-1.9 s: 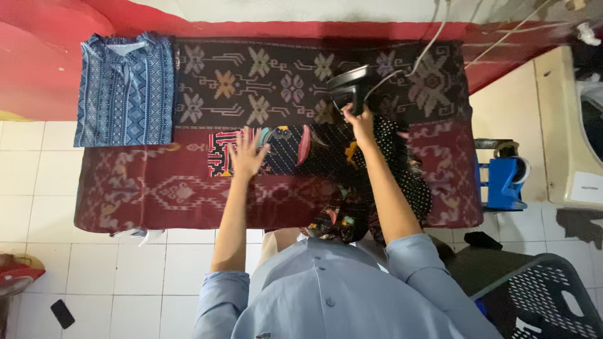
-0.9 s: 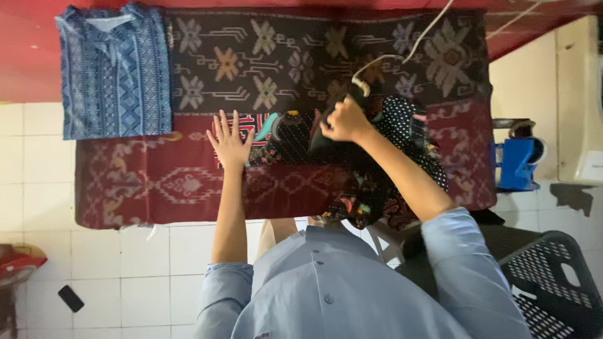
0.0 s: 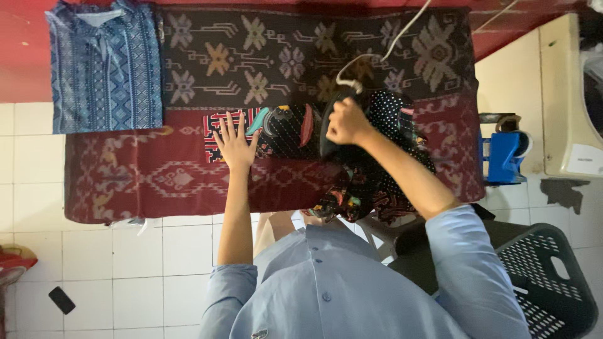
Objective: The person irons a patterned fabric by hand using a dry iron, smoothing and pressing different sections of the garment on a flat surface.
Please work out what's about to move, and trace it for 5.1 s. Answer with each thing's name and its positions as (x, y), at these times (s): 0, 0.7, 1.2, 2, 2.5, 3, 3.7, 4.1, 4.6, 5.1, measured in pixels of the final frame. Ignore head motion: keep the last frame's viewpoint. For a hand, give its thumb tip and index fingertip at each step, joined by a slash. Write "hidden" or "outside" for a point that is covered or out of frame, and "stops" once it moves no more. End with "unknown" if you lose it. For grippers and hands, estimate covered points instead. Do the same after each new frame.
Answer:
black dry iron: (337, 122) (351, 112) (343, 126) (360, 112) (338, 145) (336, 133) (334, 121) (325, 122) (313, 136) (320, 117)
black patterned batik garment: (353, 151) (362, 154) (365, 157) (369, 159) (374, 158) (370, 165) (370, 157) (376, 156) stops
left hand: (259, 130)/(242, 111) (264, 131)/(246, 111) (264, 131)/(246, 111) (269, 133)/(252, 113) (269, 135)/(251, 114) (254, 132)/(240, 114) (245, 131)/(229, 113) (243, 129)/(226, 112) (238, 131)/(223, 115) (237, 132)/(224, 116)
right hand: (334, 122)/(344, 122) (337, 119)/(347, 120) (335, 128)/(342, 127) (342, 108)/(356, 112) (324, 138)/(336, 140) (311, 128)/(338, 132) (311, 123)/(337, 121) (299, 123)/(326, 121) (296, 140)/(319, 131) (296, 116)/(322, 116)

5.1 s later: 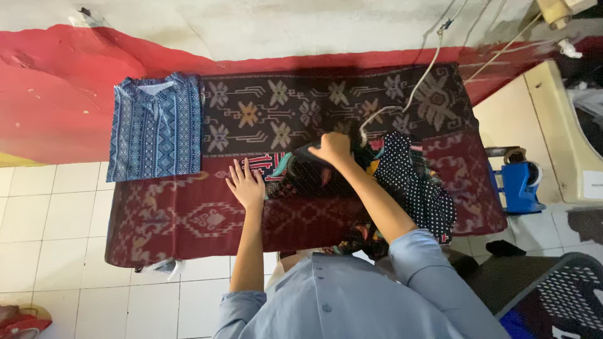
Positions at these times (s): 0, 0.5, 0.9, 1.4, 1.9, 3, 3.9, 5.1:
black dry iron: (328, 151) (317, 145) (305, 169) (307, 158) (295, 149) (280, 160) (277, 161) (316, 176)
black patterned batik garment: (382, 181) (376, 180) (368, 185) (370, 186) (368, 183) (364, 184) (359, 184) (376, 188)
left hand: (256, 167)/(244, 154) (251, 167)/(235, 157) (246, 172)/(237, 176) (237, 173)/(237, 177) (236, 175)/(234, 178) (244, 189)/(231, 184) (225, 193)/(224, 196) (249, 196)/(242, 207)
right hand: (307, 151)/(329, 150) (294, 142)/(316, 141) (287, 168)/(307, 162) (283, 156)/(306, 157) (272, 149)/(295, 151) (256, 160)/(279, 158) (252, 160)/(276, 154) (294, 176)/(316, 181)

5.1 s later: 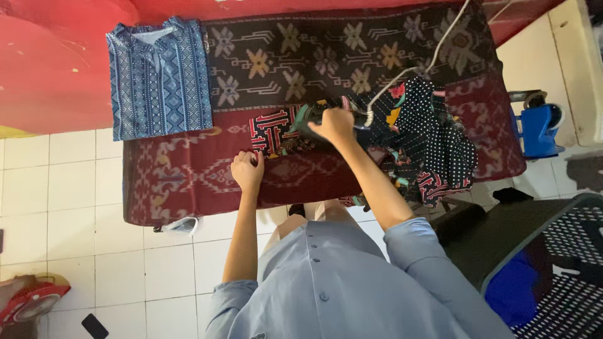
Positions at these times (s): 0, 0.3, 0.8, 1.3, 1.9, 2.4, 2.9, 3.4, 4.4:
black dry iron: (330, 126) (315, 133) (291, 143) (285, 152) (286, 144) (279, 123) (311, 124) (335, 135) (338, 56)
black patterned batik garment: (396, 134) (388, 131) (393, 136) (393, 136) (393, 136) (393, 136) (393, 136) (393, 136) (387, 121)
left hand: (261, 150)/(254, 161) (254, 147)/(250, 157) (220, 152)/(220, 163) (221, 154)/(221, 164) (222, 157)/(218, 148) (221, 158)/(218, 149) (220, 158)/(217, 149) (238, 144)/(236, 139) (261, 114)/(258, 113)
right hand: (307, 127)/(330, 131) (292, 129)/(314, 128) (263, 133)/(284, 129) (257, 146)/(278, 139) (258, 145)/(279, 138) (250, 118)/(274, 118) (281, 124)/(306, 122) (311, 134)/(336, 129) (349, 23)/(362, 47)

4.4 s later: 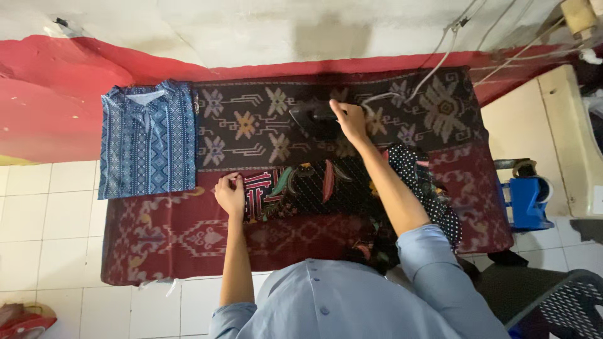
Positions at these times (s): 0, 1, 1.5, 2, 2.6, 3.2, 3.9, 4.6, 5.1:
black dry iron: (318, 120) (304, 119) stops
black patterned batik garment: (363, 193) (369, 203) (383, 212) (380, 210) (388, 178) (389, 201) (406, 178) (407, 145) (375, 171)
left hand: (240, 173)/(237, 173) (242, 177)/(238, 178) (260, 181)/(249, 177) (255, 183)/(251, 178) (251, 170)/(248, 166) (272, 171)/(270, 168) (280, 170)/(276, 167) (255, 174)/(254, 166) (235, 199)/(237, 192)
right hand: (326, 96)/(340, 116) (384, 152)/(392, 142) (411, 170)/(415, 161) (389, 204)/(389, 199) (403, 139)/(411, 134) (407, 196)/(427, 169) (431, 148)/(437, 135) (434, 149)/(460, 128) (406, 204)/(409, 194)

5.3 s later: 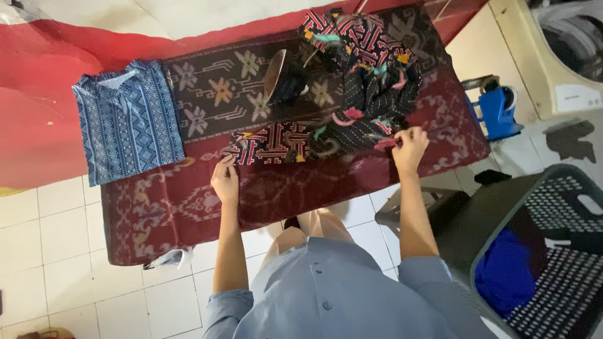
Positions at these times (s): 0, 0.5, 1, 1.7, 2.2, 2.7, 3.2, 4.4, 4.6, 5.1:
black dry iron: (285, 77) (285, 77) (285, 77) (285, 77) (285, 77) (325, 65) (318, 107) (345, 130) (347, 139) (354, 134)
black patterned batik garment: (363, 104) (352, 139) (422, 106) (425, 92) (416, 86) (410, 85) (413, 89) (422, 93) stops
left hand: (230, 159)/(232, 155) (237, 196)/(239, 194) (283, 181)/(288, 174) (290, 131)/(282, 136) (282, 122)/(271, 128) (278, 124)/(272, 127) (278, 123)/(272, 128) (287, 152)/(279, 145) stops
right hand: (396, 139)/(395, 131) (387, 167)/(383, 160) (452, 147)/(451, 132) (394, 112)/(387, 104) (366, 82)/(368, 63) (344, 49)/(347, 31) (328, 91)/(334, 82) (351, 119)/(366, 116) (352, 126)/(366, 123) (359, 119)/(375, 117)

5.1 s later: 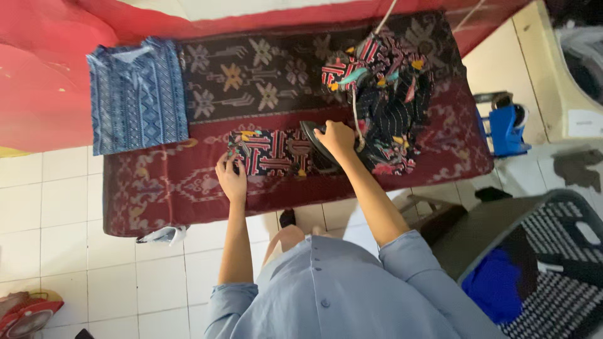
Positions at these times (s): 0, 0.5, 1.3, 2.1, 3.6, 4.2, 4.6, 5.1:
black dry iron: (329, 144) (346, 143) (338, 137) (332, 139) (318, 160) (318, 156) (319, 138) (317, 154)
right hand: (312, 134)/(328, 134) (331, 130)/(347, 132) (325, 115)/(341, 118) (320, 123)/(337, 125) (304, 143)/(320, 140) (304, 144)/(319, 142) (305, 129)/(322, 129) (302, 139)/(318, 140)

